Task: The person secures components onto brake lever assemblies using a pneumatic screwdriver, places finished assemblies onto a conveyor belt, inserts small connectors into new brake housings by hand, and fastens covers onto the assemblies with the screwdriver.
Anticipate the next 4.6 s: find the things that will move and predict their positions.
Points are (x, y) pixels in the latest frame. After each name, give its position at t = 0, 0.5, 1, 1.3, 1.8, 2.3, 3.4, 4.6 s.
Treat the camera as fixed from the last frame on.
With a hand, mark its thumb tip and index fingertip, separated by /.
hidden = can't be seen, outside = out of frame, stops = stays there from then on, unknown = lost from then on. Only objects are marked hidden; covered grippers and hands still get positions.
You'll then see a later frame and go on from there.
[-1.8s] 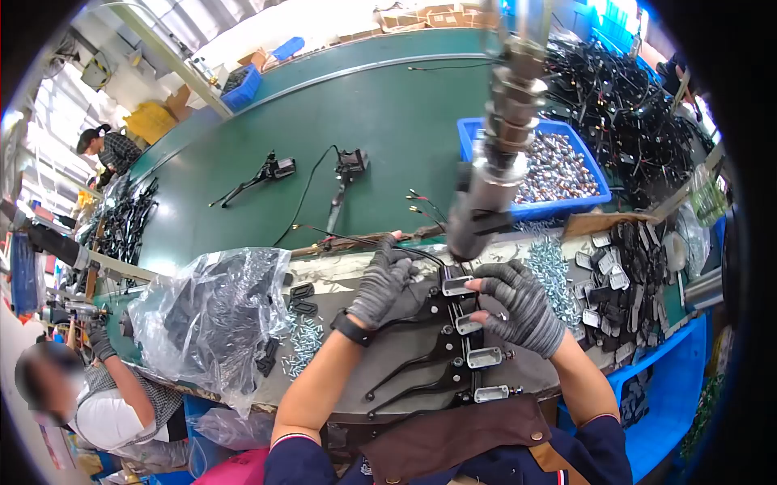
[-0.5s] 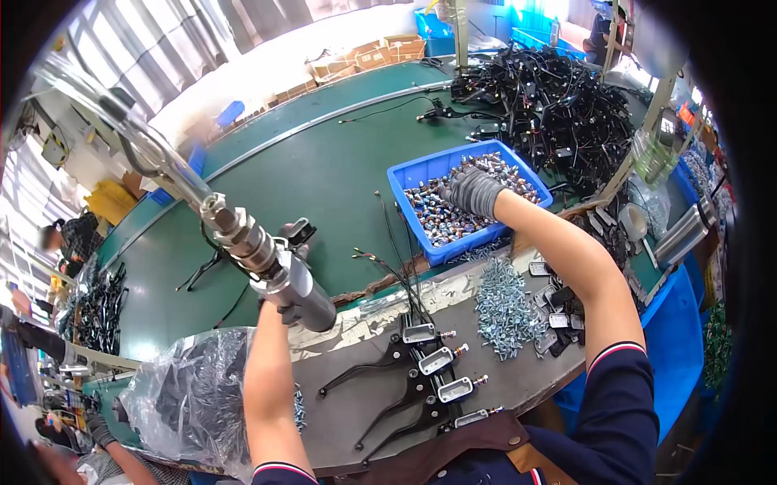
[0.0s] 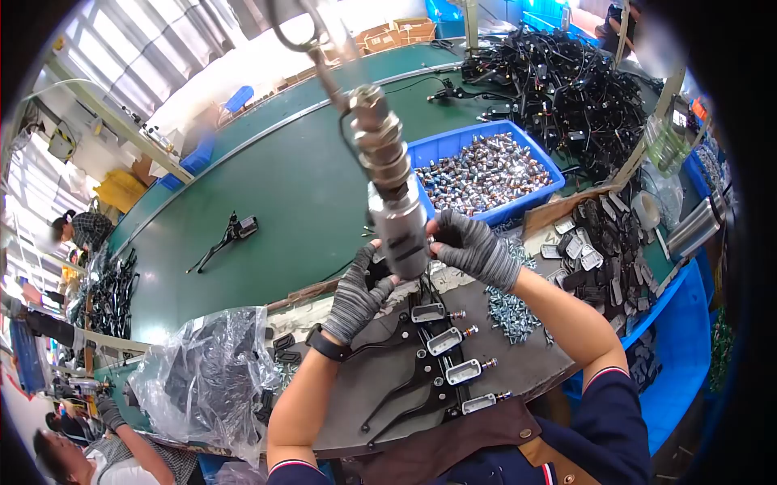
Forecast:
black brake lever assembly: (381, 269) (384, 276) (385, 287) (395, 296) (383, 304) stops
black brake lever assembly: (231, 235) (231, 235) (231, 235) (231, 235) (231, 235) (231, 235) (231, 235) (248, 222)
small silver banjo bolt: hidden (421, 258) (423, 270) (428, 276) hidden hidden hidden hidden
small silver banjo bolt: hidden hidden hidden hidden hidden (501, 116) (492, 196) hidden
left hand: (395, 281)/(383, 246) (396, 291)/(385, 253) (394, 301)/(386, 262) (395, 313)/(393, 273) (393, 348)/(388, 335) (517, 225)/(511, 214) (482, 200)/(474, 195) (257, 224)/(254, 206)
right hand: (432, 248)/(432, 236) (431, 258)/(431, 252) (427, 263)/(427, 267) (432, 276)/(436, 277) (451, 171)/(440, 163) (512, 124)/(508, 115) (500, 201)/(503, 195) (429, 223)/(421, 208)

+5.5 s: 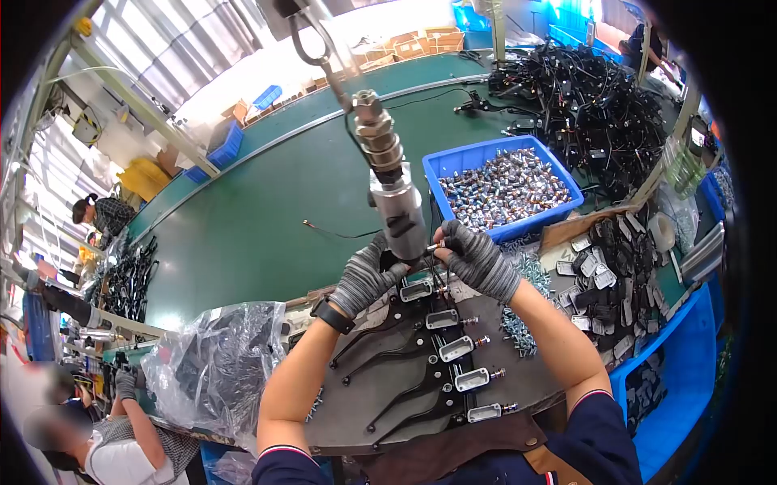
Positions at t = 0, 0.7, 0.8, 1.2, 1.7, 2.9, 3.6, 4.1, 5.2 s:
black brake lever assembly: (391, 259) (370, 277) (368, 275) (385, 271) (377, 287) (377, 287) (377, 287) (377, 287) (378, 279)
small silver banjo bolt: (433, 247) (411, 256) hidden hidden hidden hidden hidden hidden hidden
black rubber gasket: hidden hidden hidden hidden hidden hidden (323, 312) hidden (384, 264)
left hand: (405, 268)/(396, 236) (385, 274)/(377, 247) (379, 283)/(372, 254) (386, 279)/(383, 252) (330, 335)/(326, 321) (244, 331)/(234, 338) (335, 311)/(327, 303) (385, 241)/(384, 234) (383, 288)/(372, 256)
right hand: (441, 250)/(440, 242) (417, 251)/(423, 250) (414, 256)/(418, 252) (426, 270)/(427, 264) (444, 271)/(443, 263) (602, 251)/(608, 238) (567, 257)/(573, 249) (570, 258)/(575, 249) (457, 292)/(454, 277)

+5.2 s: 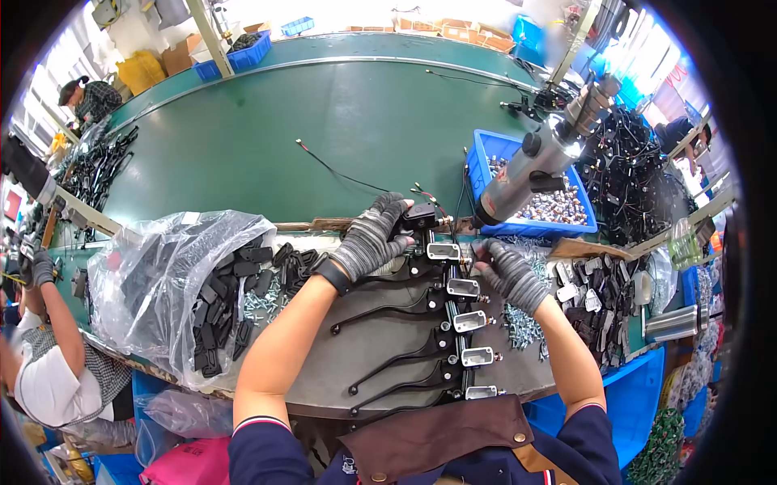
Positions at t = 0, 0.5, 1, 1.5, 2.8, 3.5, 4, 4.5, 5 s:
black rubber gasket: hidden hidden hidden hidden hidden hidden (427, 285) (464, 287) hidden
black reservoir cover: (482, 253) (454, 227) (427, 203) (416, 211) stops
black reservoir cover: hidden hidden hidden hidden hidden hidden hidden (485, 275) (459, 283)
left hand: (407, 238)/(408, 201) (372, 209)/(370, 185) (337, 237)/(336, 229) (347, 225)/(352, 220) (357, 258)/(349, 254) (268, 271)/(267, 270) (420, 297)/(423, 280) (454, 291)/(457, 271) (321, 265)/(307, 260)
right hand: (480, 266)/(480, 251) (486, 258)/(489, 242) (443, 188)/(436, 182) (424, 220)/(422, 202) (454, 249)/(454, 238) (496, 258)/(496, 242) (565, 292)/(569, 284) (497, 282)/(501, 272) (466, 299)/(470, 285)

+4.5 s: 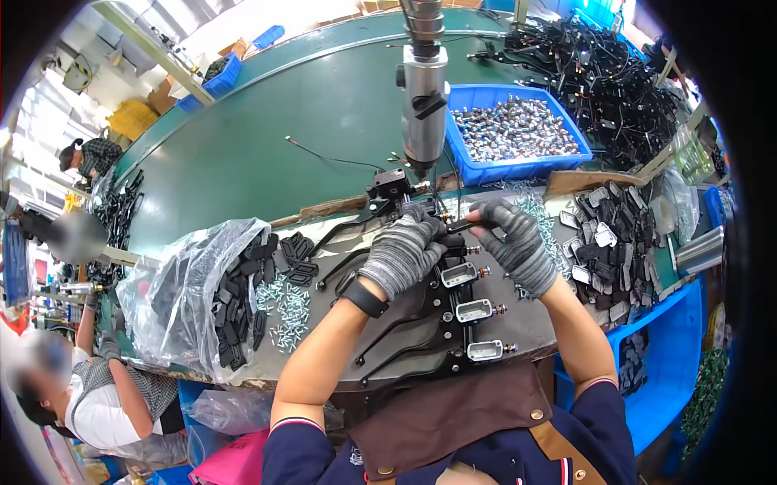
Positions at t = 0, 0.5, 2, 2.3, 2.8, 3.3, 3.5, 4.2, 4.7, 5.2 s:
black reservoir cover: (461, 224) (440, 239) stops
black reservoir cover: hidden hidden (473, 258) (458, 275) stops
black reservoir cover: hidden hidden hidden hidden hidden (586, 253) (588, 251) (492, 294) (471, 306) (471, 306)
left hand: (436, 248)/(436, 226) (313, 250)/(301, 248) (454, 289)/(456, 273) (409, 321)/(406, 306) (320, 275)/(319, 262) (427, 311)/(435, 304) (463, 329)/(472, 321) (442, 312)/(444, 304) (291, 246)/(283, 232) (477, 335)/(485, 329)
right hand: (475, 229)/(476, 218) (449, 253)/(450, 237) (488, 250)/(482, 243) (470, 271)/(467, 259) (461, 290)/(461, 266) (593, 264)/(592, 244) (590, 259)/(592, 238) (507, 299)/(503, 275) (524, 304)/(526, 277) (577, 264)/(582, 248)

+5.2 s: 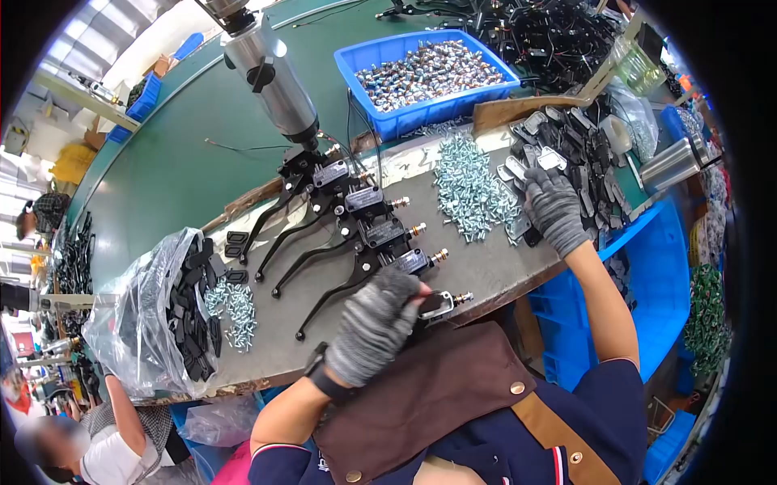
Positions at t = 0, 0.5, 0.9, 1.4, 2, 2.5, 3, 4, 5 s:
black reservoir cover: hidden hidden hidden (484, 202) (427, 306) stops
left hand: (416, 293)/(422, 285) (418, 320)/(429, 303) (412, 319)/(421, 299) (419, 319)/(427, 303) (236, 318)/(232, 313) (243, 312)/(241, 309) (246, 315)/(244, 311) (405, 330)/(414, 318) (382, 333)/(381, 317)
right hand: (527, 196)/(529, 179) (522, 206)/(527, 188) (518, 176)/(519, 162) (493, 206)/(489, 196) (439, 321)/(434, 303) (474, 223)/(472, 212) (450, 228)/(442, 221) (454, 295)/(453, 288) (474, 259)/(464, 249)

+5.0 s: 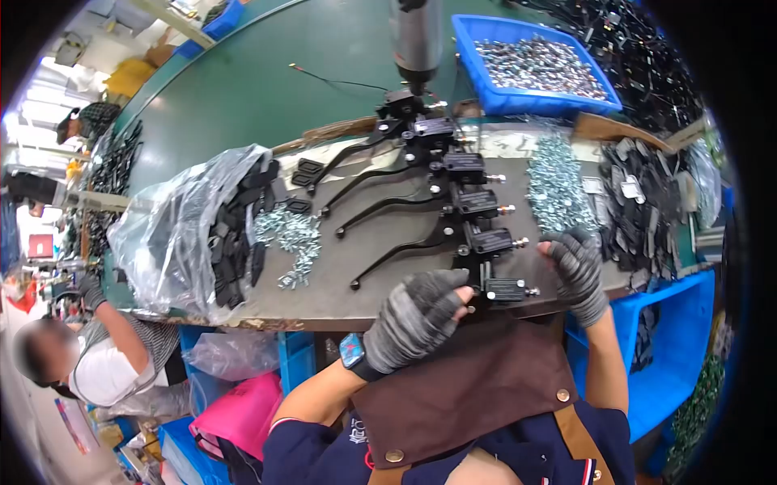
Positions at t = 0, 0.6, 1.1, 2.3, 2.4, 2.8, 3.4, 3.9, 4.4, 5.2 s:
left hand: (452, 303)/(462, 287) (309, 283)/(306, 279) (478, 255)/(481, 242) (432, 245)/(431, 221) (357, 232)/(349, 220) (313, 249)/(305, 244) (312, 241)/(305, 238) (312, 217)/(307, 215) (466, 211)/(468, 203) (425, 204)/(425, 192)
right hand: (549, 258)/(546, 245) (557, 237)/(551, 230) (526, 227)/(526, 220) (522, 223)/(523, 226) (544, 226)/(545, 219) (559, 263)/(561, 254) (506, 188)/(507, 190) (506, 176)/(505, 181) (489, 183)/(495, 185) (498, 180)/(503, 183)

